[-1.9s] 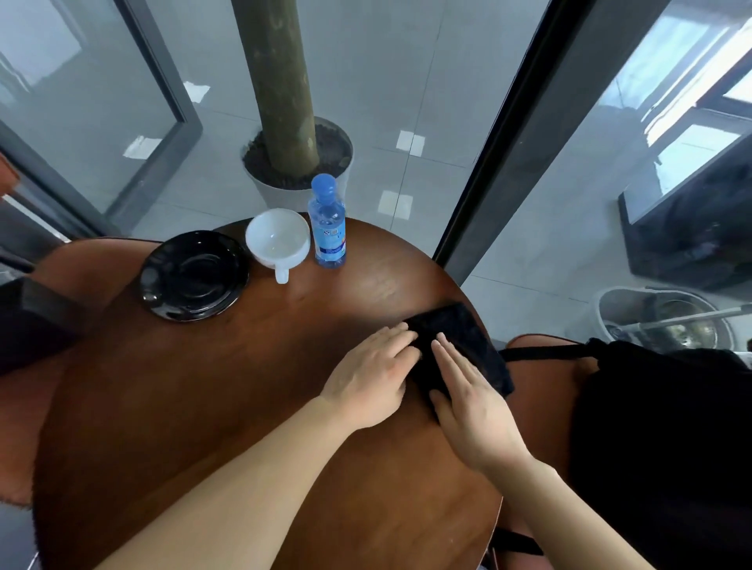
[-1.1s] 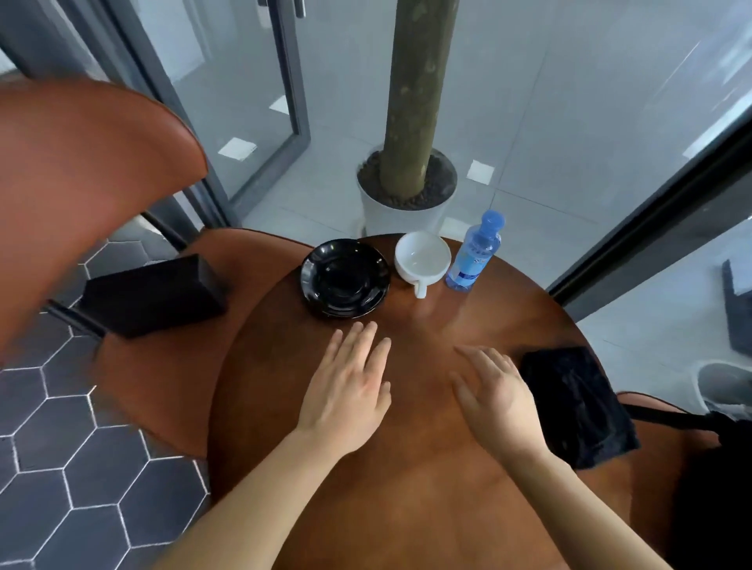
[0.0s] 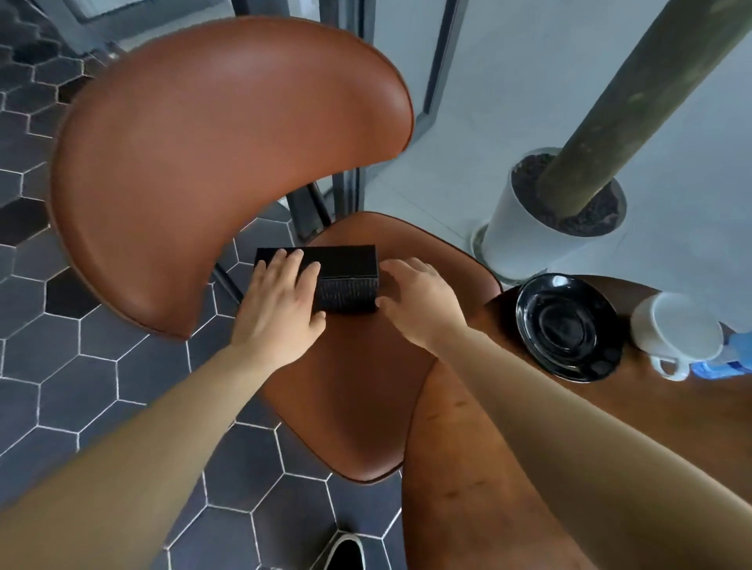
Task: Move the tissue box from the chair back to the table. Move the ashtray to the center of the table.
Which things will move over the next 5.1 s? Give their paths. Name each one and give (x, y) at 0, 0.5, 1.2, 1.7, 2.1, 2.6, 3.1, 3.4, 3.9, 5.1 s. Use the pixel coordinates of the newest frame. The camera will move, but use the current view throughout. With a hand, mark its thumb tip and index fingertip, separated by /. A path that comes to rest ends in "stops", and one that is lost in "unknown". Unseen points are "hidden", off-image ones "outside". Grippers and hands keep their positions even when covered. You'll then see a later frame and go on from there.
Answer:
black tissue box: (320, 277) (322, 280) (317, 294) (365, 313) (540, 411) outside outside outside outside outside
black saucer-shaped ashtray: (569, 327) (569, 327) (569, 327) (569, 327) (569, 327) (569, 327) (569, 327) (569, 327) (569, 327) (529, 362)
left hand: (318, 315)/(307, 264) (291, 299)/(293, 238) (271, 333)/(276, 274) (314, 371)/(329, 280) (520, 485)/(559, 375) outside outside outside (645, 463)/(636, 407) (509, 495)/(475, 440)
right hand: (380, 295)/(383, 258) (352, 297)/(347, 236) (365, 318)/(357, 272) (462, 368)/(452, 289) (698, 529)/(710, 422) outside outside outside outside (565, 401)/(560, 400)

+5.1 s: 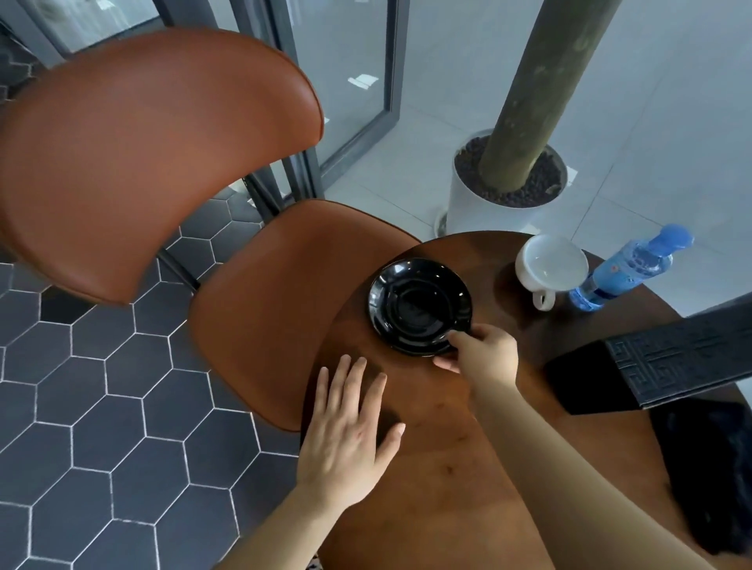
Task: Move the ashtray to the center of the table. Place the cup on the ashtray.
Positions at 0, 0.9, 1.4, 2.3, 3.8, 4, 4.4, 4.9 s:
black saucer-shaped ashtray: (419, 307) (394, 318) (397, 318) (387, 319) (389, 326) stops
white cup: (550, 267) (550, 267) (550, 267) (550, 267) (549, 264) (546, 267) (514, 280) (410, 302)
left hand: (397, 420)/(375, 378) (371, 400)/(364, 386) (362, 334)/(345, 326) (344, 334)/(334, 316) (390, 431)/(381, 398) stops
right hand: (453, 338)/(447, 337) (471, 432)/(496, 391) (469, 437)/(495, 395) (470, 436)/(495, 395) (529, 296)/(537, 297) (534, 289)/(523, 298) (516, 302)/(505, 321) (423, 332)/(426, 360)

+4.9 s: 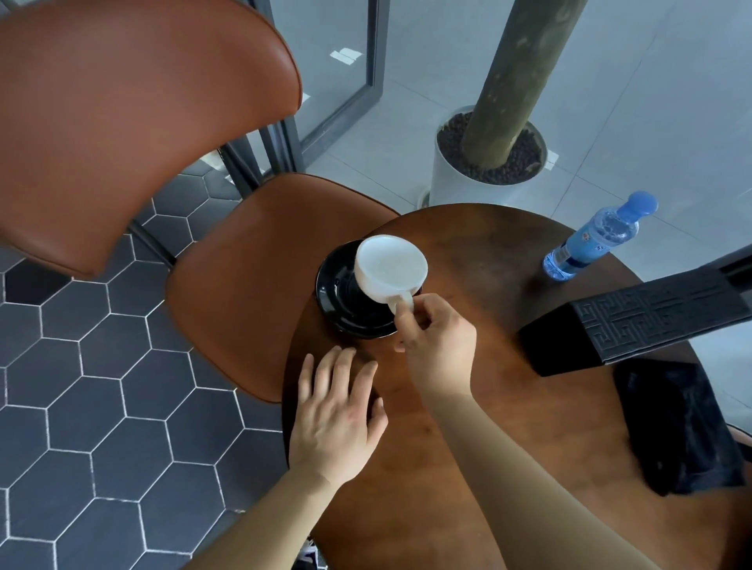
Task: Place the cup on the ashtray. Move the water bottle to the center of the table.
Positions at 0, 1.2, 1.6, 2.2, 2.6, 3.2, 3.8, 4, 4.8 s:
white cup: (390, 269) (368, 278) stops
left hand: (371, 399)/(365, 367) (369, 394)/(366, 366) (373, 338)/(341, 327) (355, 307)/(346, 311) (355, 310)/(346, 314) (359, 360)/(350, 345) (426, 410)/(411, 366) stops
right hand: (403, 298)/(405, 325) (443, 399)/(467, 366) (441, 402)/(464, 368) (442, 401)/(465, 367) (443, 401)/(465, 367) (442, 401)/(464, 367) (485, 374)/(485, 338) (579, 269)/(582, 234) (628, 211)/(614, 189)

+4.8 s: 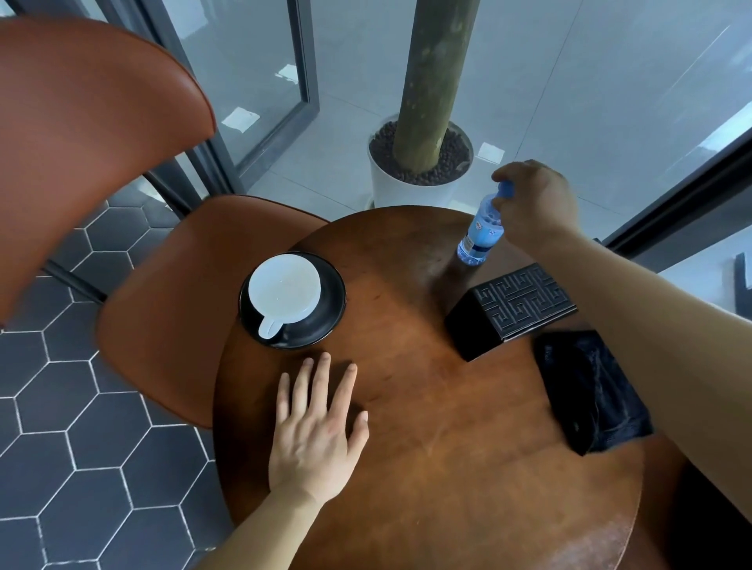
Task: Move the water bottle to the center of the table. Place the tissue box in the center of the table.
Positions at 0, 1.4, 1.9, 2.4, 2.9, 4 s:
black tissue box: (523, 306) (523, 306) (523, 306) (548, 296) (541, 298) (529, 339)
blue water bottle: (485, 227) (416, 220) stops
left hand: (359, 412)/(345, 370) (359, 413)/(345, 370) (369, 407)/(344, 366) (497, 355)/(450, 290) (464, 293)/(455, 273) (433, 312)/(432, 299)
right hand: (513, 199)/(502, 180) (424, 187)/(426, 180) (530, 235)/(532, 222) (607, 257)/(609, 261) (582, 277)/(596, 248) (601, 346)/(594, 343)

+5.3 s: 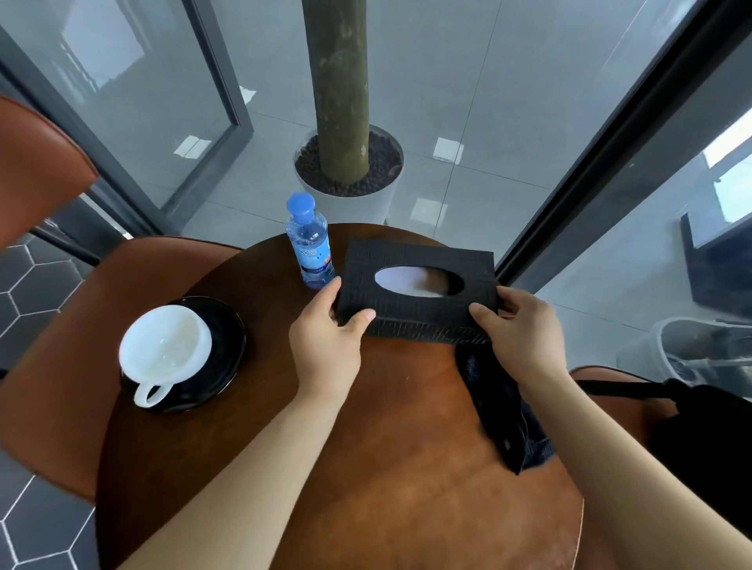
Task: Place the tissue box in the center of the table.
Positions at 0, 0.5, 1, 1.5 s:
black tissue box: (417, 290) (414, 279) (412, 273) (410, 270)
left hand: (368, 312)/(334, 279) (363, 305)/(332, 283) (353, 294)/(338, 278) (347, 291)/(336, 277)
right hand: (475, 303)/(474, 290) (464, 306)/(470, 280) (455, 312)/(465, 278) (459, 294)/(463, 279)

